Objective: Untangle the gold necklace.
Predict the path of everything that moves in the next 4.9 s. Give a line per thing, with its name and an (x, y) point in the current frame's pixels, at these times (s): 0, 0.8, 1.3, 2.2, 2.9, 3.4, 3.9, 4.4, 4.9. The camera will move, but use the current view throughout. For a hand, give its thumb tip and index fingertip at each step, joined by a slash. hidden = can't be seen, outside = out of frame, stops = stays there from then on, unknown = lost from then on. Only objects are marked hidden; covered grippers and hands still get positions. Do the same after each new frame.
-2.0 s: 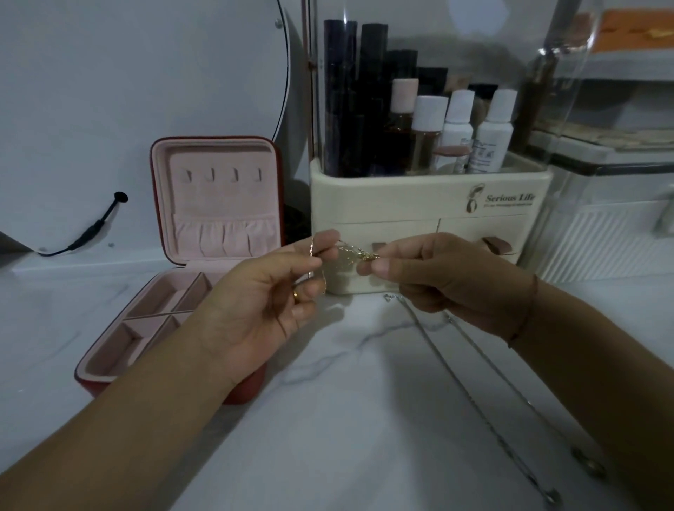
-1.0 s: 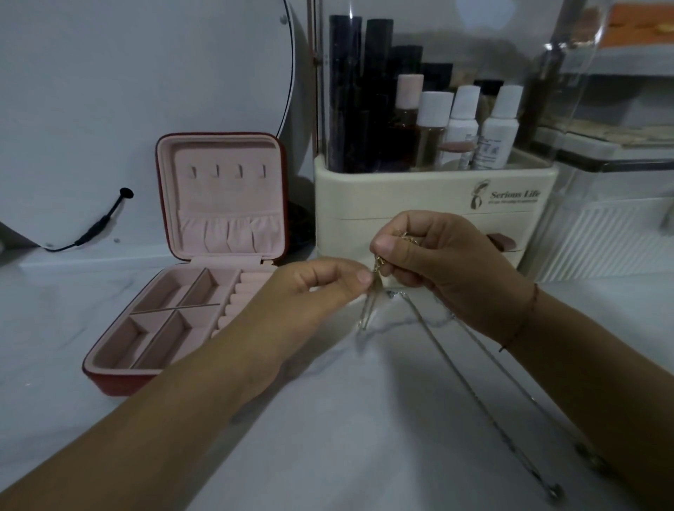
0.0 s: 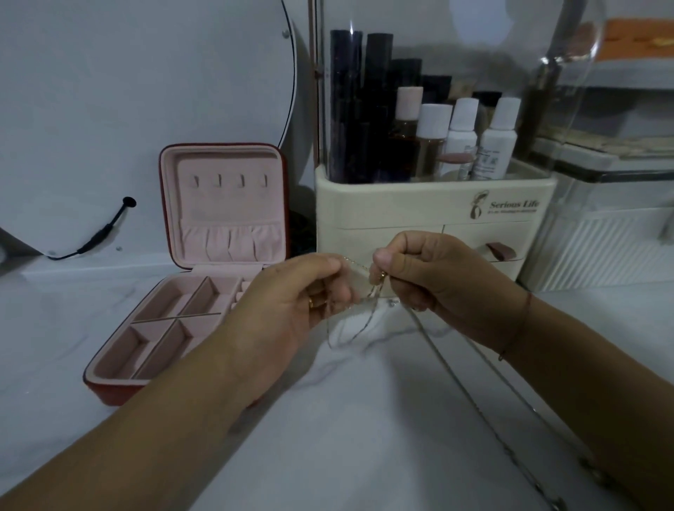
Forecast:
tangled gold necklace: (369, 287) (368, 266) (371, 270) (366, 277) (388, 258) (384, 263) (373, 260) (369, 277) (366, 286)
left hand: (342, 267)/(359, 276) (303, 227)/(314, 230) (347, 271)/(354, 274) (327, 252)/(327, 271) (353, 296)/(355, 282) (323, 255)/(330, 256) (290, 235)/(300, 254) (356, 265)/(368, 266) (361, 280)/(371, 287)
right hand: (379, 255)/(379, 273) (377, 270)/(364, 289) (384, 249)/(377, 258) (372, 251)/(391, 297) (408, 210)/(411, 244) (416, 222)/(409, 234) (392, 247)/(390, 247) (380, 260)/(369, 253) (370, 264)/(359, 259)

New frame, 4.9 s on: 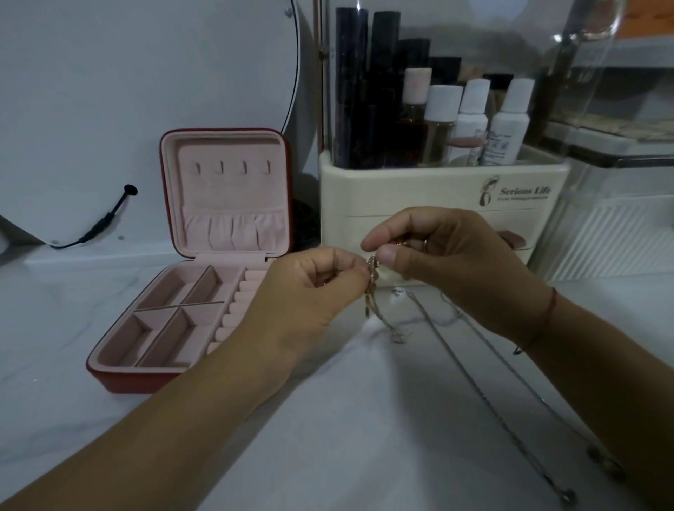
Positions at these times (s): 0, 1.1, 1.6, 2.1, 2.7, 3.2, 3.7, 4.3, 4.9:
tangled gold necklace: (373, 274) (370, 272) (373, 278) (376, 270) (383, 270) (385, 263) (384, 257) (375, 255) (374, 250)
left hand: (368, 268)/(378, 275) (364, 267)/(373, 280) (377, 288)/(389, 282) (378, 288)/(391, 294) (339, 247)/(347, 260) (337, 248)/(346, 271) (346, 287)/(368, 279) (358, 257)/(370, 255) (358, 248)/(362, 262)
right hand: (377, 251)/(365, 246) (371, 262)/(378, 259) (375, 276)/(363, 269) (383, 245)/(376, 245) (371, 266)/(370, 268) (398, 226)/(394, 235) (404, 215)/(400, 210) (409, 218)/(401, 211) (416, 218)/(405, 211)

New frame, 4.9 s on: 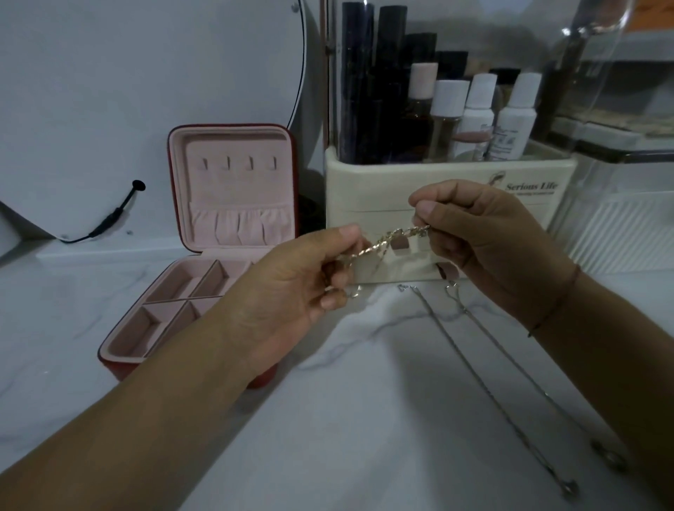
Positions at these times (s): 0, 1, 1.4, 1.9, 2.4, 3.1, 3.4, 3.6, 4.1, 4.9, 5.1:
tangled gold necklace: (379, 244) (385, 267) (365, 266) (356, 240) (355, 237) (380, 255) (379, 268) (372, 276) (365, 277) (375, 275) (363, 271)
left hand: (364, 241)/(367, 255) (361, 248)/(369, 246) (338, 237)/(338, 221) (312, 237)/(295, 184) (294, 225)/(257, 181) (338, 236)/(342, 217) (374, 258)/(374, 246) (381, 267)/(381, 260) (372, 257)/(376, 260) (376, 265)/(384, 262) (371, 261)/(378, 262)
right hand: (421, 212)/(410, 206) (405, 236)/(390, 246) (382, 261)/(375, 267) (389, 249)/(380, 256) (403, 238)/(389, 231) (399, 227)/(390, 216) (385, 245)/(375, 230) (385, 246)/(374, 234) (384, 251)/(368, 239) (385, 253)/(363, 244) (382, 251)/(367, 251)

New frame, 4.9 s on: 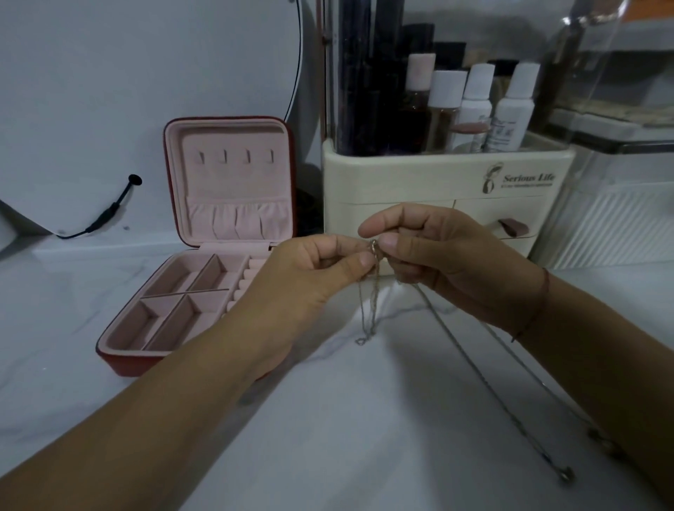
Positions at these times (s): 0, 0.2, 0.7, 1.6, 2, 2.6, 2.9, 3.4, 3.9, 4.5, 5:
tangled gold necklace: (373, 268) (362, 263) (373, 266) (381, 277) (376, 267) (371, 265) (367, 258) (366, 258) (357, 239) (386, 235) (399, 226)
left hand: (374, 257)/(383, 254) (369, 253)/(376, 254) (377, 255)/(377, 278) (382, 256)/(383, 243) (373, 252)/(376, 240) (369, 248)/(389, 264) (369, 240)/(385, 253) (377, 253)/(387, 261) (325, 214)/(332, 227) (360, 284)/(368, 269) (342, 275)/(360, 269)
right hand: (383, 244)/(361, 237) (381, 243)/(366, 244) (386, 232)/(380, 238) (379, 238)/(375, 244) (381, 238)/(373, 239) (390, 230)/(373, 231) (385, 249)/(371, 252) (382, 234)/(375, 243) (375, 247)/(386, 255) (416, 195)/(418, 211) (428, 181)/(432, 205)

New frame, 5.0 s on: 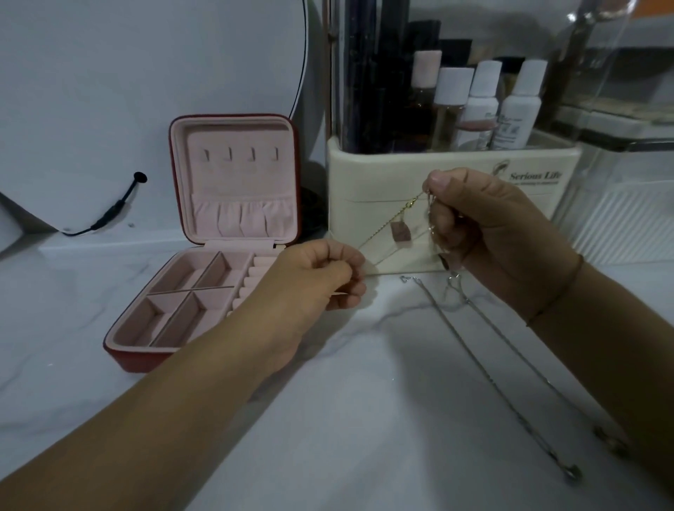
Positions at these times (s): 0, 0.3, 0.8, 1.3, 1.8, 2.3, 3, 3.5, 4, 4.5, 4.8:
tangled gold necklace: (404, 223) (400, 247) (378, 279) (383, 279) (377, 276) (366, 260) (396, 232) (375, 269) (391, 259) (373, 262) (371, 262)
left hand: (346, 273)/(365, 266) (354, 299)/(382, 270) (383, 280)/(387, 266) (391, 273)/(399, 267) (372, 254)/(387, 264) (292, 198)/(299, 199) (349, 257)/(349, 249) (390, 262)/(384, 252) (379, 251)/(384, 238) (377, 242)/(384, 244) (378, 253)/(378, 254)
right hand: (434, 178)/(438, 203) (413, 204)/(399, 230) (391, 241)/(379, 230) (389, 239)/(373, 223) (384, 248)/(369, 233) (396, 245)/(386, 241) (407, 210)/(406, 220) (385, 244)/(373, 245) (400, 214)/(388, 212) (385, 237)/(376, 232) (382, 250)/(374, 228)

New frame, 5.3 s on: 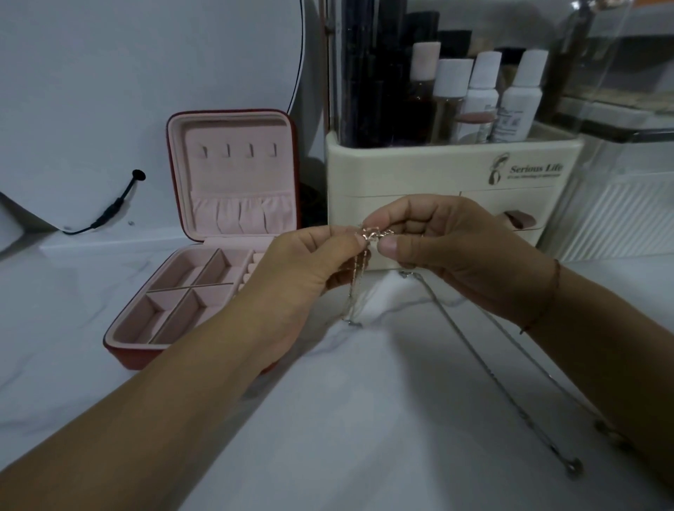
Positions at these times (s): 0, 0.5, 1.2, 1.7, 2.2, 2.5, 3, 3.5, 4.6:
tangled gold necklace: (365, 253) (371, 260) (369, 264) (369, 263) (374, 262) (371, 265) (375, 269) (385, 255) (383, 229)
left hand: (361, 240)/(377, 243) (369, 243)/(376, 245) (363, 237)/(375, 255) (366, 245)/(374, 257) (354, 263)/(380, 268) (365, 244)/(381, 257) (371, 256)/(379, 273) (373, 239)/(378, 264) (363, 236)/(373, 241)
right hand: (378, 248)/(366, 233) (374, 258)/(373, 248) (384, 252)/(353, 251) (371, 251)/(375, 259) (384, 248)/(388, 256) (391, 249)/(371, 252) (380, 239)/(383, 243) (391, 206)/(404, 233) (419, 184)/(430, 203)

